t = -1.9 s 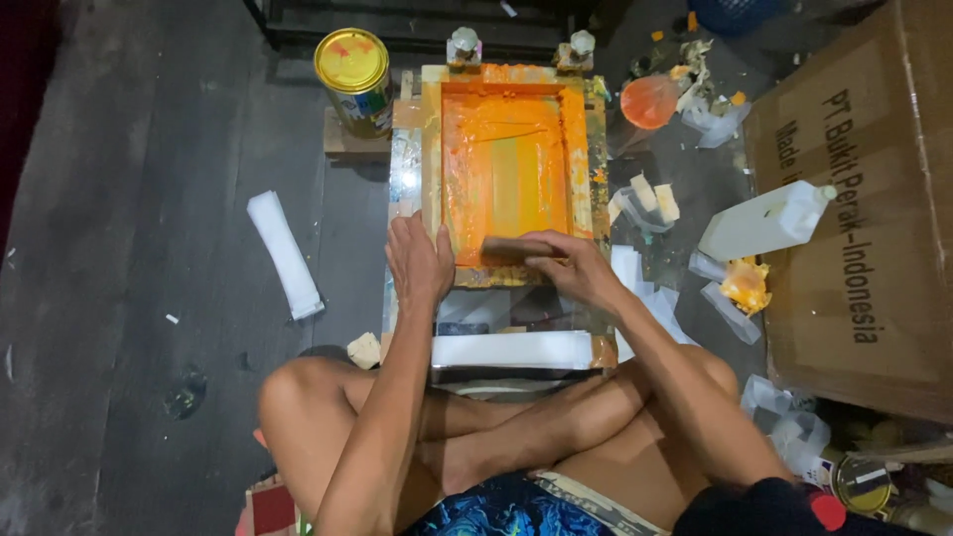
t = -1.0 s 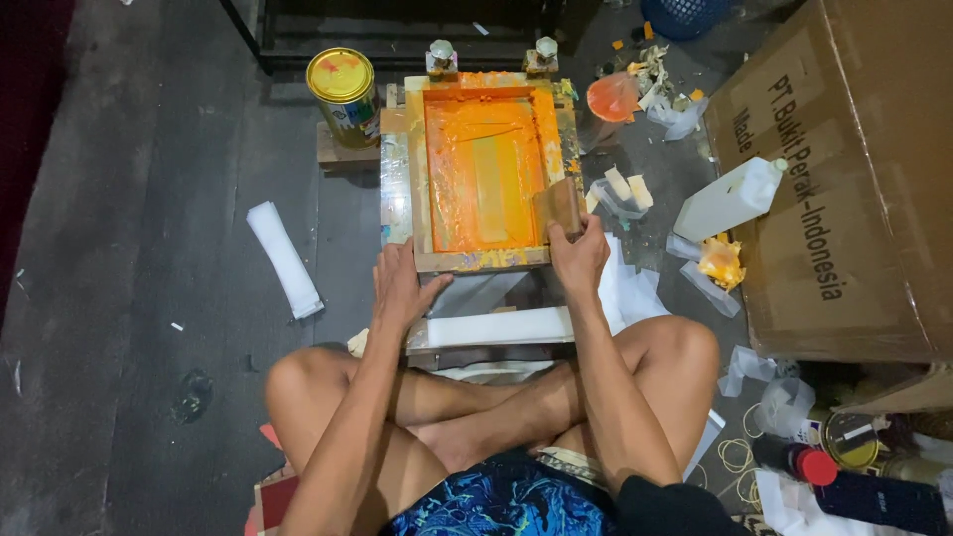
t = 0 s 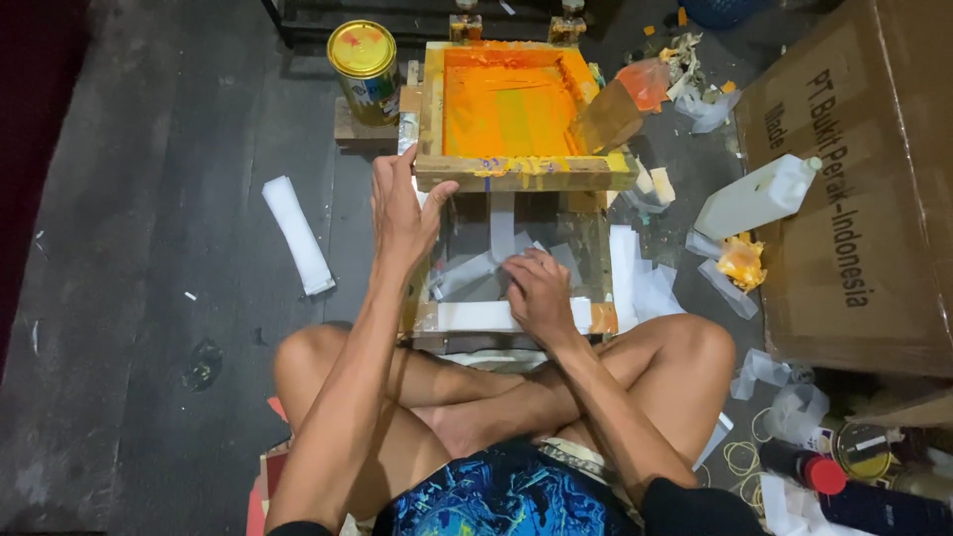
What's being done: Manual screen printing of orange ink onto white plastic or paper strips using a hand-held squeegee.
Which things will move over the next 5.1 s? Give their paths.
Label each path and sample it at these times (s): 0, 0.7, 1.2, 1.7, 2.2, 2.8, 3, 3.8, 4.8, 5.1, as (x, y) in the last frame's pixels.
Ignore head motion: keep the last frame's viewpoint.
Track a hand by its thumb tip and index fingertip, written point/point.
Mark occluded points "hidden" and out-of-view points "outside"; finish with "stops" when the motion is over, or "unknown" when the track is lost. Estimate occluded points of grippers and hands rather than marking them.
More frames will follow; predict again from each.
wooden screen frame with orange ink: (517, 116) (512, 143) stops
translucent white strip: (502, 226) (495, 231) (227, 181) (248, 229) (273, 226) (277, 228) (282, 229) (260, 195) hidden hidden
translucent white strip: hidden hidden hidden hidden hidden hidden hidden hidden (527, 266) (526, 286)
left hand: (454, 178)/(416, 146) (453, 249)/(433, 225) (280, 266)/(272, 263) (273, 260)/(283, 260) (273, 249)/(279, 247) (269, 216)/(263, 217) (274, 217)/(269, 219) (283, 216)/(276, 207) (490, 316)/(470, 259) (503, 260)/(507, 243)
right hand: (511, 283)/(502, 269) (513, 229)/(512, 231) (232, 134)/(221, 129) (290, 265)/(279, 262) (299, 282)/(297, 276) (285, 227)/(285, 200) (289, 228)/(286, 201) (338, 230)/(324, 205) (560, 276)/(563, 277) (554, 285)/(550, 281)

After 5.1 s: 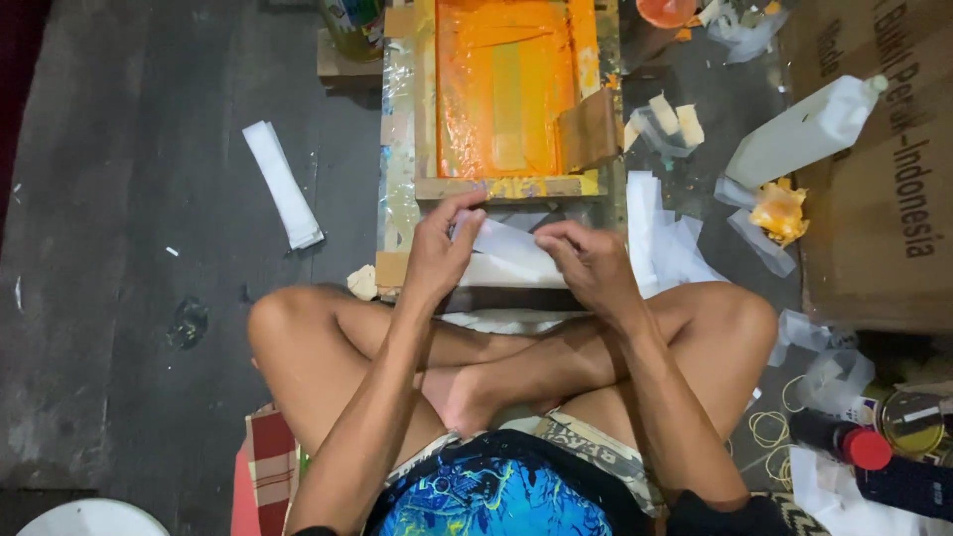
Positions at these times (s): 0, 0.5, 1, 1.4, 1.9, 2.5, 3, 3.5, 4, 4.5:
wooden squeegee: (590, 131) (590, 131) (590, 131) (590, 131) (590, 131) (590, 131) (590, 131) (515, 55) (492, 125) (499, 141)
wooden screen frame with orange ink: (506, 89) (506, 89) (509, 59) (522, 27) (522, 23) (511, 69) (510, 76) (506, 92) (501, 89) (498, 87)
translucent white strip: (508, 244) (536, 242) (529, 207) (495, 160) (507, 149) hidden hidden hidden hidden hidden
left hand: (481, 216)/(487, 196) (437, 204)/(397, 168) (433, 156)/(401, 128) (430, 90)/(392, 63) (425, 78)/(387, 54) (442, 179)/(412, 152) (453, 184)/(419, 154) (436, 123)/(410, 113) (430, 120)/(407, 113) (423, 109)/(405, 111)
right hand: (539, 243)/(535, 239) (603, 250)/(601, 232) (580, 229)/(573, 219) (505, 239)/(499, 217) (494, 227)/(498, 190) (518, 237)/(517, 211) (572, 173)/(583, 140) (516, 62)/(510, 45) (503, 117)/(496, 124) (515, 143)/(492, 134)

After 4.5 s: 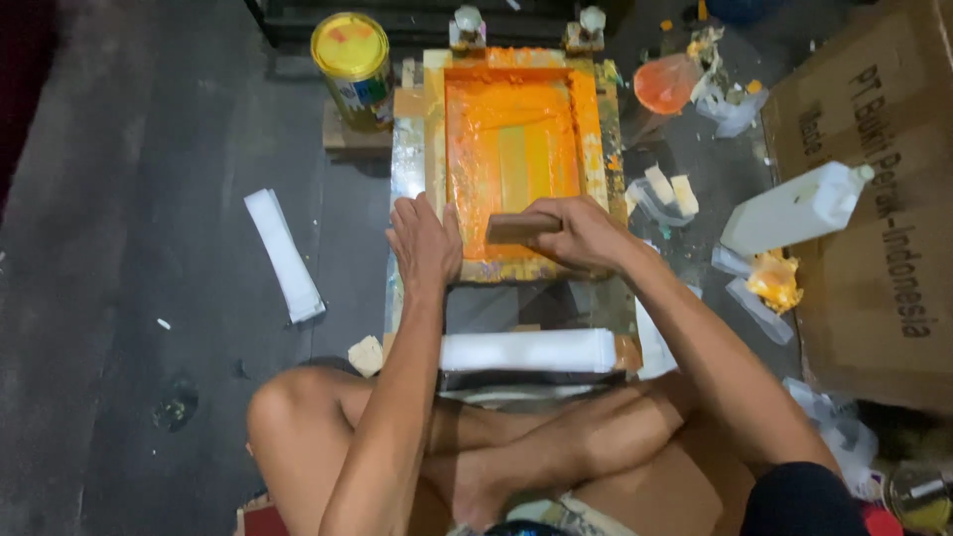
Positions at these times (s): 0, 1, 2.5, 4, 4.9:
wooden squeegee: (523, 228) (518, 234) (520, 104) (509, 179) (508, 95)
right hand: (545, 240)/(521, 230) (546, 252)/(527, 247) (532, 146)/(517, 131) (534, 210)/(513, 199) (524, 138)/(508, 122)

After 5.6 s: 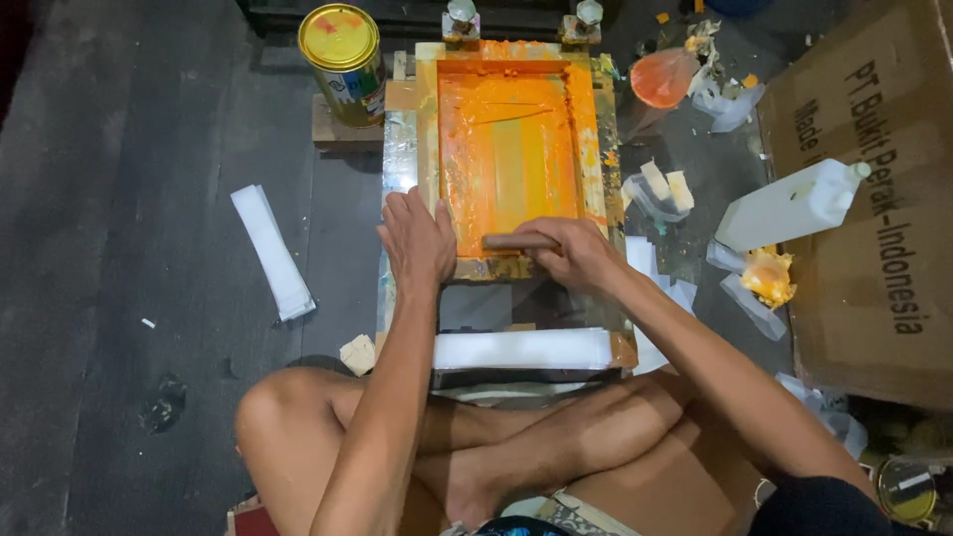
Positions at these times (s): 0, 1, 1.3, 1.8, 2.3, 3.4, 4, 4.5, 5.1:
wooden squeegee: (518, 243) (520, 240) (520, 240) (508, 142) (516, 238) (519, 237) (511, 122) (513, 240) (511, 134)
right hand: (537, 253)/(510, 235) (535, 250)/(515, 236) (536, 256)/(509, 239) (521, 157)/(504, 139) (535, 243)/(509, 230) (533, 245)/(509, 229) (521, 138)/(505, 117) (531, 252)/(508, 234) (520, 150)/(505, 129)

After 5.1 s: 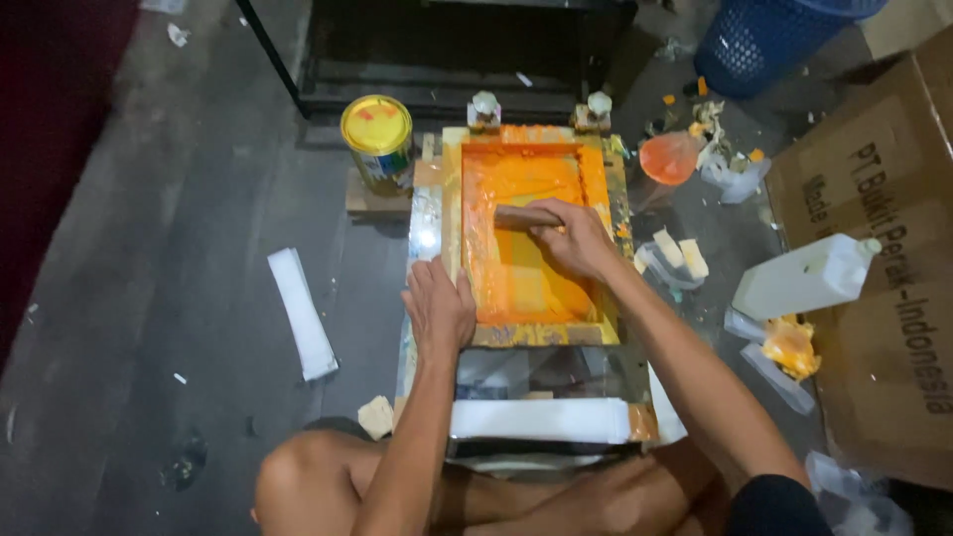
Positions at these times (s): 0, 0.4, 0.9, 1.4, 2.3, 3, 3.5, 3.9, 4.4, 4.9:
wooden squeegee: (527, 217) (526, 268) (533, 318) (523, 215) (529, 251) (529, 317) (524, 251) (528, 241) (531, 321) (527, 213)
right hand: (536, 232)/(522, 213) (539, 281)/(523, 263) (552, 329)/(525, 311) (531, 230)/(520, 208) (542, 269)/(529, 246) (541, 328)/(524, 308) (538, 266)/(525, 244) (539, 254)/(524, 234) (551, 332)/(532, 315) (535, 227)/(523, 206)

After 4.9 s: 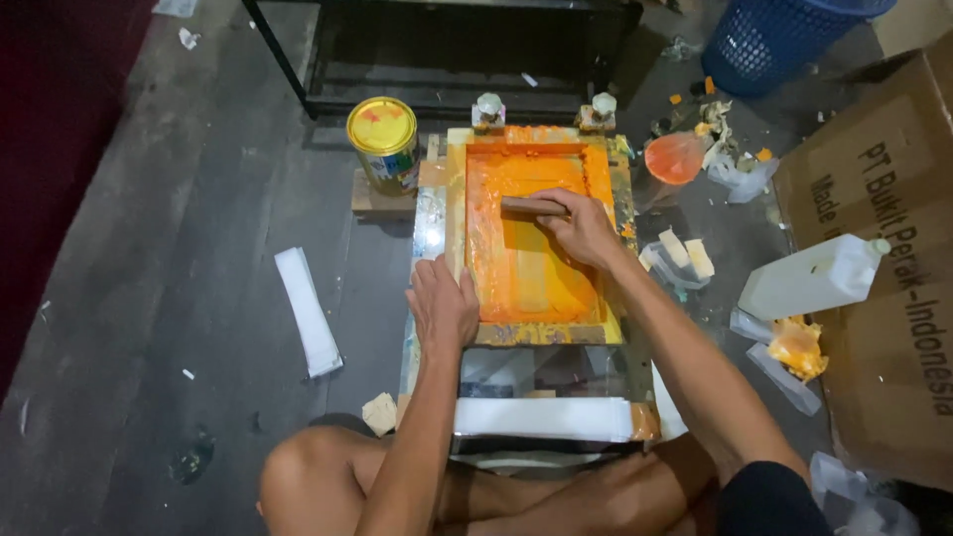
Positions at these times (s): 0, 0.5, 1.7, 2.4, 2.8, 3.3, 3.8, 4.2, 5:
wooden squeegee: (533, 207) (538, 307) (631, 269) stops
wooden screen frame with orange ink: (532, 234) (528, 230) (536, 230) (561, 205) (544, 221) (552, 215) stops
translucent white strip: hidden hidden hidden (548, 318) (587, 407) (460, 335) (221, 281) (276, 296) (278, 302)
left hand: (464, 267)/(448, 262) (462, 268)/(446, 261) (491, 352)/(461, 303) (500, 285)/(454, 243) (496, 339)/(457, 297) (415, 333)/(412, 306) (278, 339)/(283, 333) (286, 332)/(292, 325) (265, 322)/(288, 325)
right hand: (542, 221)/(529, 200) (554, 318)/(536, 301) (631, 331)/(667, 304) (549, 389)/(545, 362) (662, 395)/(650, 402) (522, 325)/(522, 295) (251, 280)/(227, 279) (291, 332)/(280, 333) (307, 354)/(298, 352)

